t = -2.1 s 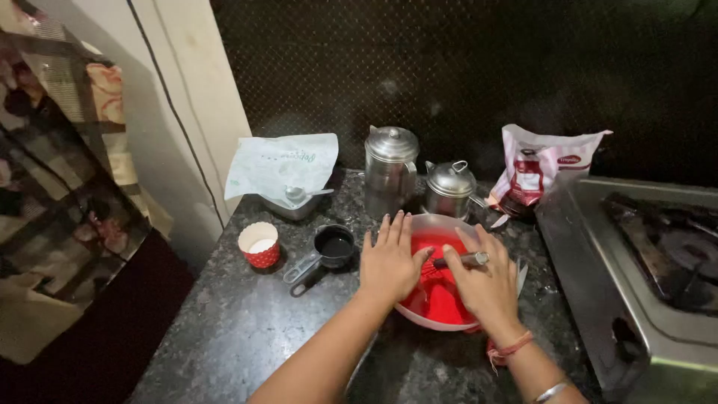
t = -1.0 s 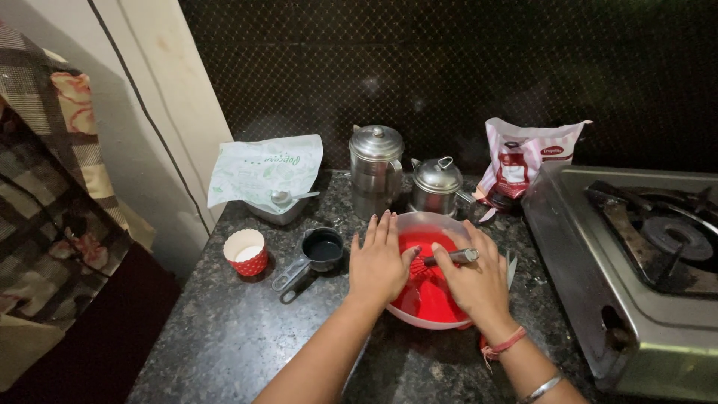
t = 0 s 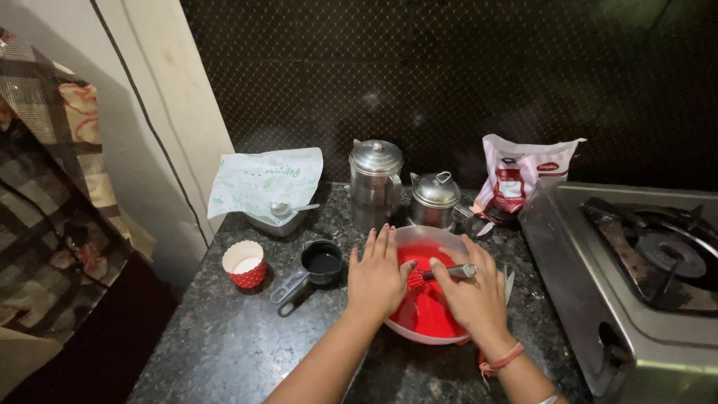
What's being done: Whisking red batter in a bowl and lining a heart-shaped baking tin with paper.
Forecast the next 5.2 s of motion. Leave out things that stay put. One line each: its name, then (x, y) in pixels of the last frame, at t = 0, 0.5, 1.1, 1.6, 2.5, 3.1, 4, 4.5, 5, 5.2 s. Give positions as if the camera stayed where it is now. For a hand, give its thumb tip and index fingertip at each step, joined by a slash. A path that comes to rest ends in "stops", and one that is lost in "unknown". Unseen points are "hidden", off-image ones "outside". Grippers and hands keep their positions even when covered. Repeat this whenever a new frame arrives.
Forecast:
steel wire whisk: (435, 274) (435, 275) (434, 274) (434, 275) (430, 265) (434, 261) (426, 284) (440, 260) (457, 276) (427, 264)
left hand: (411, 264)/(389, 227) (414, 267)/(389, 226) (414, 265)/(389, 225) (381, 250)/(379, 234) (372, 256)/(372, 239) stops
right hand: (434, 266)/(444, 248) (433, 267)/(451, 247) (432, 268)/(441, 253) (435, 261)/(442, 248) (425, 254)/(419, 265) (427, 252)/(434, 272) (419, 277)/(413, 292) (430, 252)/(429, 266) (449, 269)/(457, 284) (420, 257)/(418, 268)

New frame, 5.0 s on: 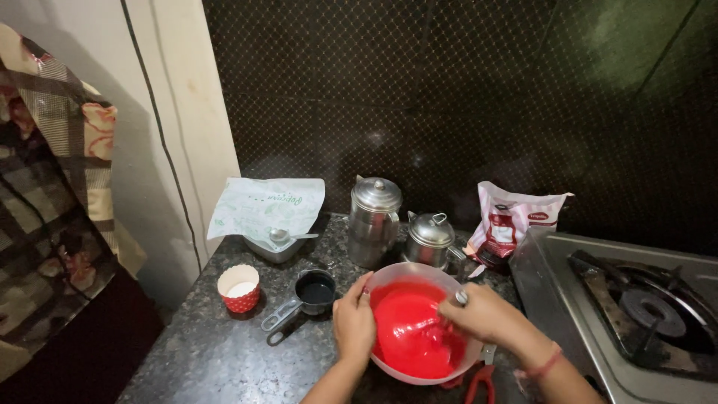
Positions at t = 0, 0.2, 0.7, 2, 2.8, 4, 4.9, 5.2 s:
steel wire whisk: (449, 314) (421, 300) (445, 312) (444, 333) (451, 319) (422, 325) (456, 324) (422, 307)
right hand: (442, 306)/(449, 323) (415, 292)/(412, 303) (439, 304)/(451, 321) (438, 327)/(437, 340) (445, 309)/(446, 324) (418, 317)/(407, 329) (448, 308)/(444, 326) (420, 301)/(412, 305)

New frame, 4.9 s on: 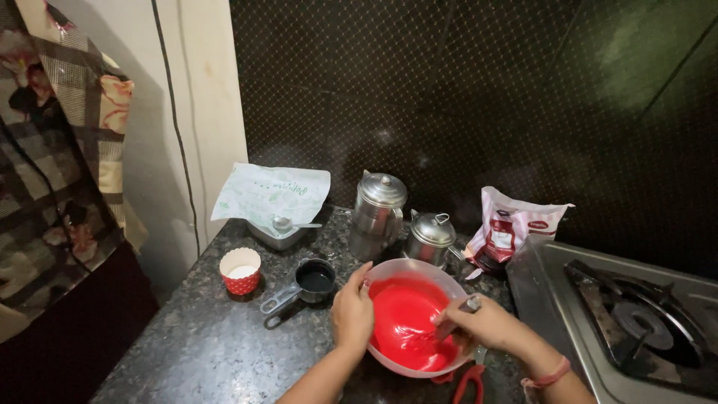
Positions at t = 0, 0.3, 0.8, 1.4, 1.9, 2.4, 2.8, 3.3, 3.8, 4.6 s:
steel wire whisk: (451, 323) (419, 305) (447, 306) (450, 309) (413, 320) (408, 305) (442, 313) (435, 332) (411, 322) (454, 317)
right hand: (444, 308)/(439, 324) (418, 298)/(409, 302) (442, 296)/(441, 308) (445, 298)/(449, 314) (409, 309)/(404, 323) (403, 294)/(397, 306) (440, 302)/(451, 322) (429, 323)/(422, 333) (406, 318)/(397, 322) (449, 306)/(446, 321)

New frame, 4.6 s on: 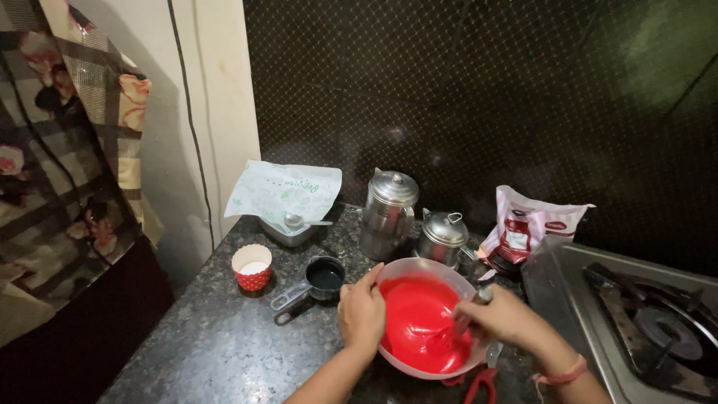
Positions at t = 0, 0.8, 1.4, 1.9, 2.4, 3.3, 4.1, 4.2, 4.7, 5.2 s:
steel wire whisk: (464, 318) (449, 295) (436, 299) (460, 298) (466, 316) (424, 320) (453, 331) (469, 320) (450, 337) (418, 319)
right hand: (459, 307)/(457, 322) (442, 288)/(440, 289) (429, 294)/(425, 295) (455, 292)/(450, 292) (464, 312)/(458, 315) (422, 318)/(415, 319) (448, 320)/(449, 331) (464, 313)/(468, 323) (443, 328)/(443, 342) (419, 314)/(413, 319)

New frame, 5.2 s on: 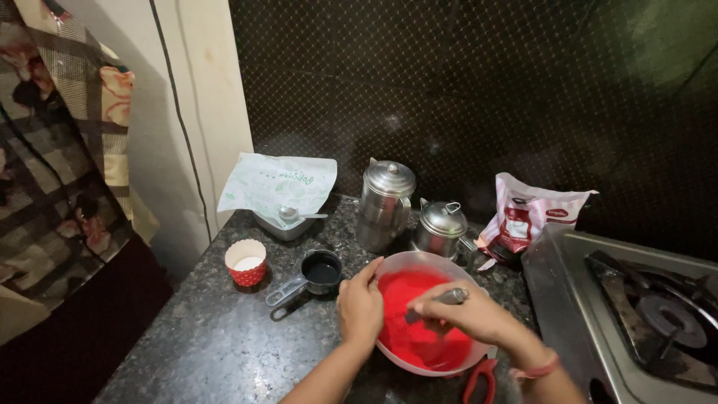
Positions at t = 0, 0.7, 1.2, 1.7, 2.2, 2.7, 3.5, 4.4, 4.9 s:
steel wire whisk: (421, 311) (441, 313) (485, 281) (497, 278) (470, 293) (432, 304) (506, 272) (462, 293) (453, 285)
left hand: (372, 280)/(377, 257) (370, 279)/(375, 257) (371, 280)/(375, 257) (370, 279)/(375, 258) (371, 279)/(376, 257) (373, 262)/(377, 260) (378, 262)/(375, 260) (375, 265)/(377, 260) (370, 260)/(377, 261)
right hand: (421, 307)/(415, 311) (450, 292)/(437, 308) (511, 264)/(483, 273) (524, 263)/(493, 270) (473, 284)/(464, 285) (448, 290)/(429, 297) (531, 254)/(508, 260) (460, 288)/(459, 294) (477, 274)/(459, 278)

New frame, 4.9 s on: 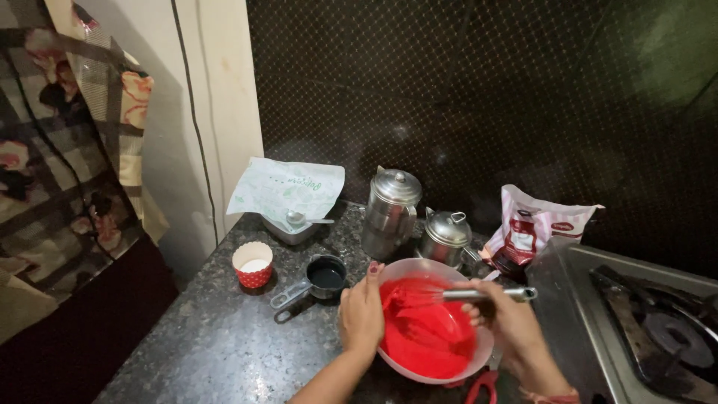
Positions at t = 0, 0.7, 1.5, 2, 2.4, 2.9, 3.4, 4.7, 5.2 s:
steel wire whisk: (454, 295) (493, 290) (459, 306) (432, 304) (430, 327) (429, 320) (421, 320) (416, 323) (395, 313)
left hand: (372, 268)/(379, 269) (377, 270)/(379, 273) (374, 269)/(376, 272) (375, 275)/(378, 268) (378, 288)/(379, 265) (409, 293)/(382, 259) (407, 295)/(377, 259) (354, 287)/(360, 273) (348, 287)/(355, 276)
right hand: (478, 284)/(460, 288) (509, 275)/(490, 281) (451, 304)/(458, 317) (426, 298)/(428, 298) (431, 317)/(423, 321) (429, 312)/(425, 314) (423, 305)/(425, 311) (421, 307)/(414, 316) (388, 306)/(393, 304)

